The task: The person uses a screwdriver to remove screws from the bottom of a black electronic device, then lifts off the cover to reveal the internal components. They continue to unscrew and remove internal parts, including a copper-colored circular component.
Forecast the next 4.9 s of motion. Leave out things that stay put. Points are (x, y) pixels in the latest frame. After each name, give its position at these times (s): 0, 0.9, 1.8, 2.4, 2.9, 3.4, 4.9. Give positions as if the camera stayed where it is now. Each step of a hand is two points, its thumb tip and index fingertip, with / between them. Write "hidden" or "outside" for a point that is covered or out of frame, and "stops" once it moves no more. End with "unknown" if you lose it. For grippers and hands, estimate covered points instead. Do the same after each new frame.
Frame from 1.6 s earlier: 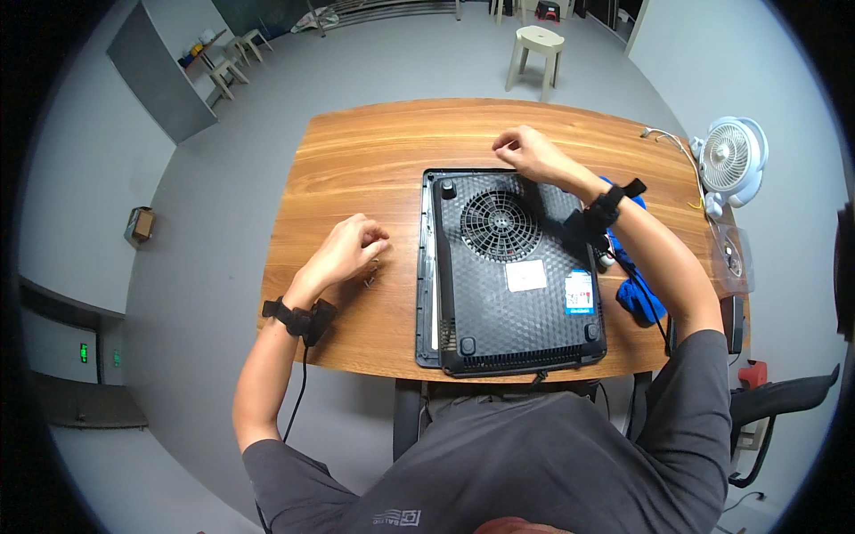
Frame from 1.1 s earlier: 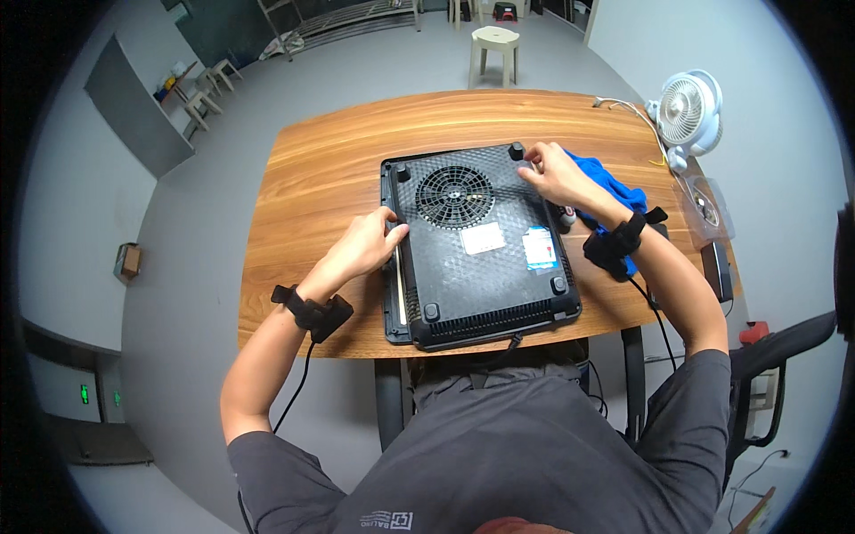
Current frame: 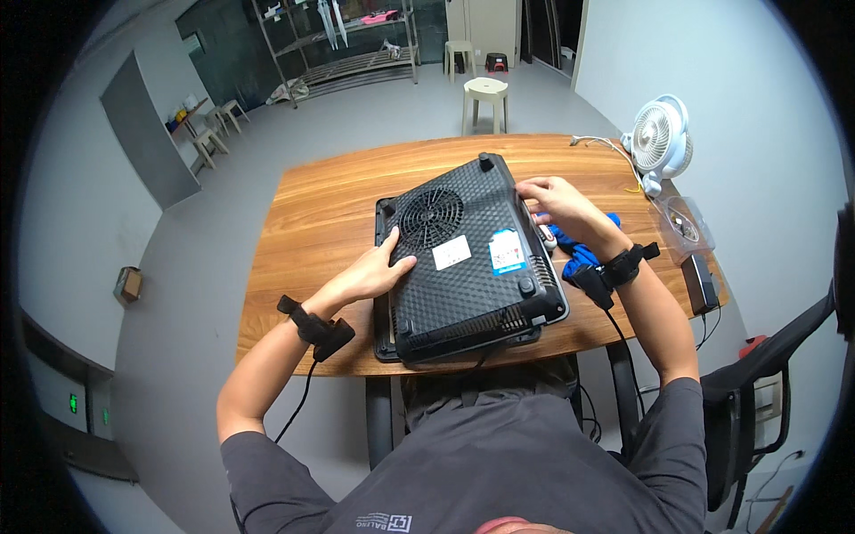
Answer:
black induction cooker base with copper coil: (468, 258) (378, 237) (318, 237) (410, 236) (447, 259) (448, 262) (455, 260)
left hand: (412, 259)/(391, 229) (407, 161)/(369, 127) (275, 185)/(279, 142) (332, 221)/(338, 186) (373, 254)/(373, 228) (375, 259)/(376, 234) (383, 265)/(361, 235)
right hand: (515, 186)/(510, 193) (398, 117)/(396, 119) (403, 254)/(417, 269) (483, 243)/(491, 234) (514, 249)/(521, 239) (516, 251)/(522, 242) (524, 256)/(536, 247)

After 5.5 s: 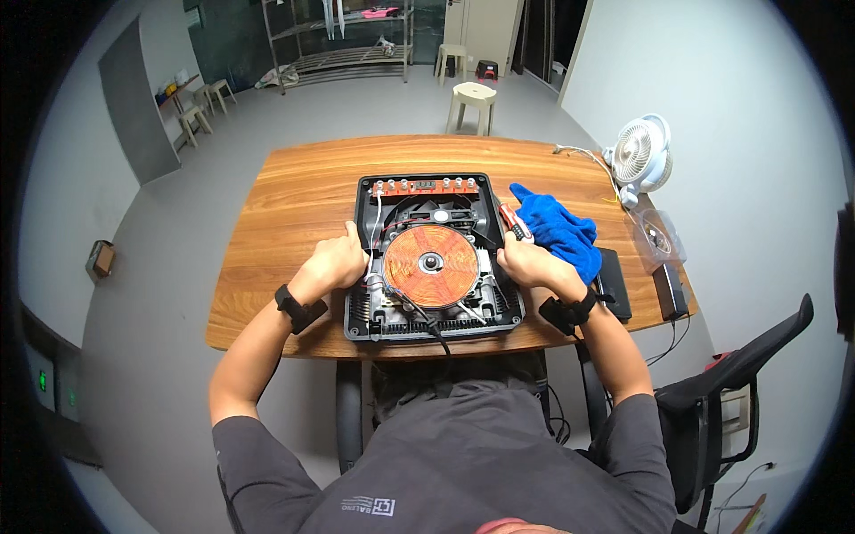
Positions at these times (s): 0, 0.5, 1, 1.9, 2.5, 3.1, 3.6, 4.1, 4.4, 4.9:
red and white screwdriver: (512, 220) (513, 223) (511, 217) (487, 199) (488, 200) (482, 198) (483, 195) (485, 196) (481, 196) (478, 196)
left hand: (362, 253)/(341, 223) (363, 254)/(344, 227) (361, 253)/(343, 225) (360, 256)/(344, 223) (360, 256)/(342, 223) (359, 255)/(342, 225) (369, 222)/(357, 213) (487, 186)/(493, 181) (480, 200)/(482, 186) (475, 207)/(473, 196)
right hand: (499, 253)/(510, 249) (514, 225)/(528, 220) (515, 231)/(530, 223) (489, 175)/(508, 171) (486, 177)/(509, 173) (478, 176)/(501, 170) (476, 174)/(499, 168) (478, 168)/(495, 159) (462, 166)/(490, 170) (463, 174)/(481, 172)

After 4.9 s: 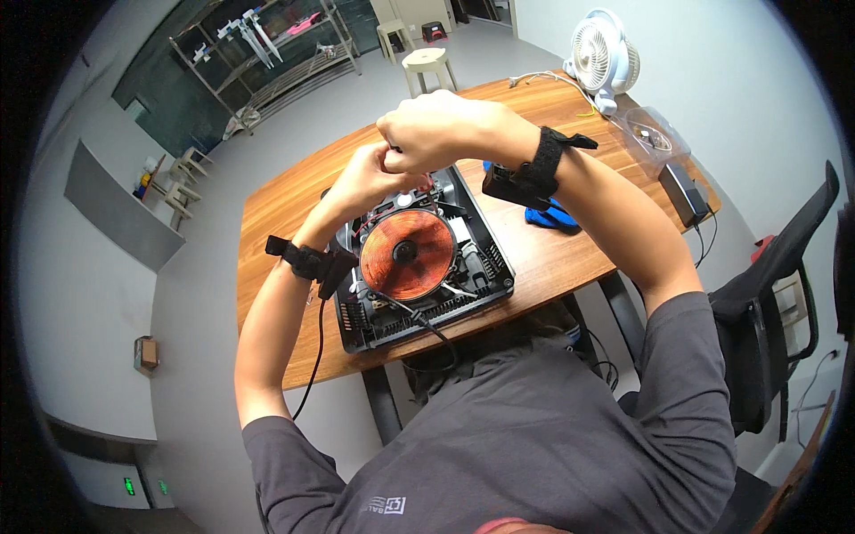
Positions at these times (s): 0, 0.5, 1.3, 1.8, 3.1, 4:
right hand: (394, 155)/(415, 144) (386, 156)/(396, 141) (384, 160)/(398, 140) (385, 156)/(403, 138) (394, 156)/(410, 130) (397, 162)/(403, 125)

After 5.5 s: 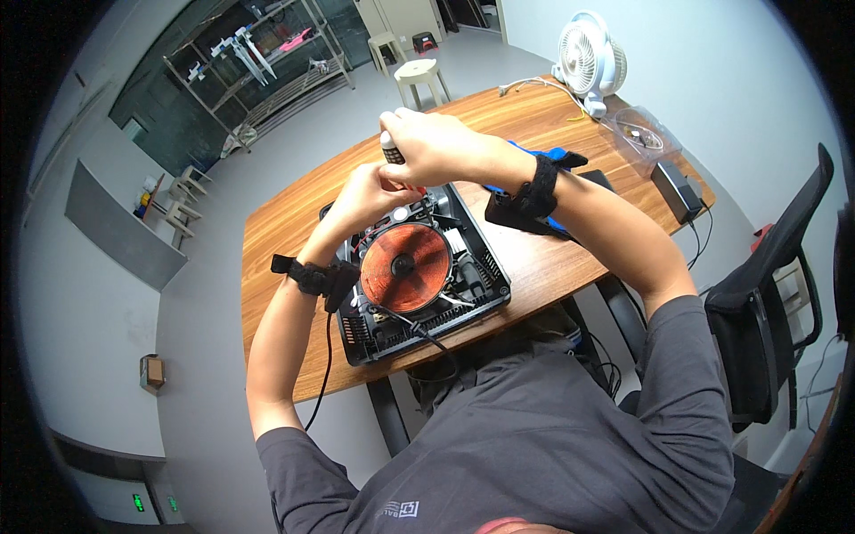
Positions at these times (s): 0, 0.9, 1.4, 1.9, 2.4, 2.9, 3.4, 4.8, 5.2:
red and white screwdriver: (403, 175) (403, 173) (400, 173) (405, 174) (409, 178) (416, 170) (421, 166) (383, 189) (374, 202)
small metal screw: hidden hidden hidden hidden hidden hidden (440, 220) (316, 271) (313, 276)
left hand: (418, 198)/(410, 189) (421, 198)/(409, 193) (419, 200)/(411, 194) (422, 197)/(418, 189) (414, 227)/(418, 217) (428, 225)/(427, 217) (436, 226)/(423, 226) (315, 274)/(315, 273) (317, 279)/(314, 275)
right hand: (391, 165)/(396, 138) (387, 167)/(396, 133) (386, 171)/(386, 133) (383, 168)/(392, 126) (381, 165)/(392, 134) (391, 153)/(402, 127) (394, 149)/(409, 126) (356, 175)/(372, 150) (346, 185)/(362, 157)

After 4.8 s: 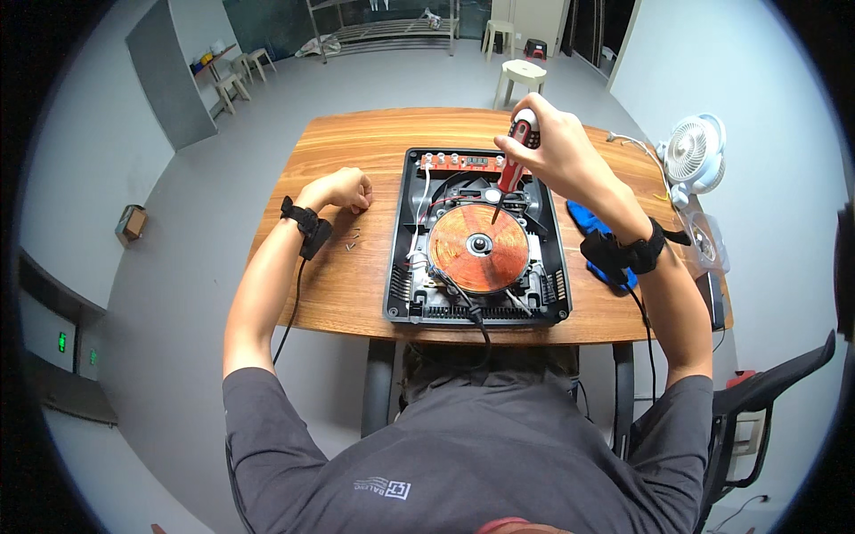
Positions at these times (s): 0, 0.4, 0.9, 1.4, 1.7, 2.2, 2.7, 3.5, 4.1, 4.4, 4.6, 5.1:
red and white screwdriver: (512, 167) (499, 174) (485, 171) (447, 207) (446, 234) (455, 239) (448, 245) (440, 247) (429, 244) (431, 238) stops
left hand: (363, 206)/(364, 205) (363, 212)/(362, 206) (360, 234)/(360, 230) (358, 232)/(360, 226) (420, 249)/(430, 230) (445, 279)/(441, 263) (445, 280)/(447, 256) (436, 270)/(442, 242) (441, 266)/(442, 236) (432, 265)/(437, 235) (443, 268)/(445, 236) (446, 273)/(445, 244)
right hand: (496, 140)/(520, 126) (485, 143)/(509, 126) (473, 143)/(493, 124) (430, 190)/(448, 153) (428, 227)/(435, 184) (442, 258)/(428, 218) (441, 263)/(441, 214) (435, 223)/(448, 203) (433, 229)/(442, 199) (440, 238)/(443, 202) (445, 235)/(454, 201) (437, 237)/(440, 199)

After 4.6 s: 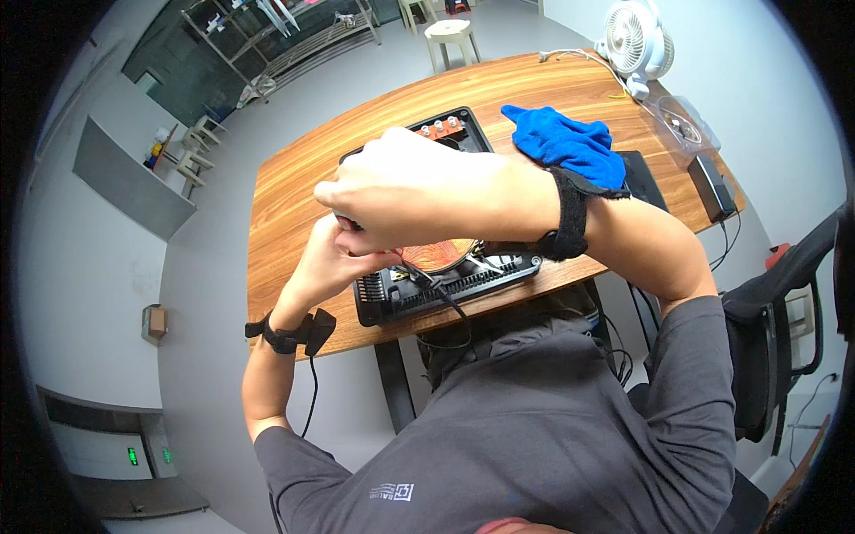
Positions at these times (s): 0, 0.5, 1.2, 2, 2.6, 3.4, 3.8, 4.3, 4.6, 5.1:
red and white screwdriver: (369, 240) (363, 245) (361, 241) (362, 242) (370, 237) (355, 214) (391, 148) (483, 127) (535, 143) (540, 177)
small metal screw: hidden hidden hidden hidden hidden (386, 270) (320, 242) (321, 244) (317, 245) (309, 247)
left hand: (389, 266)/(382, 235) (393, 270)/(383, 242) (392, 270)/(384, 242) (393, 287)/(388, 260) (406, 286)/(397, 274) (385, 272)/(385, 262) (317, 243)/(317, 238) (322, 245)/(319, 239) (321, 234)/(314, 232) (376, 229)/(373, 224)
right hand: (363, 241)/(359, 206) (351, 249)/(340, 213) (352, 247)/(350, 206) (360, 239)/(349, 202) (359, 237)/(352, 195) (330, 215)/(347, 173) (366, 127)/(387, 106) (453, 98)/(469, 79) (505, 117)/(521, 103) (517, 161)/(525, 146)

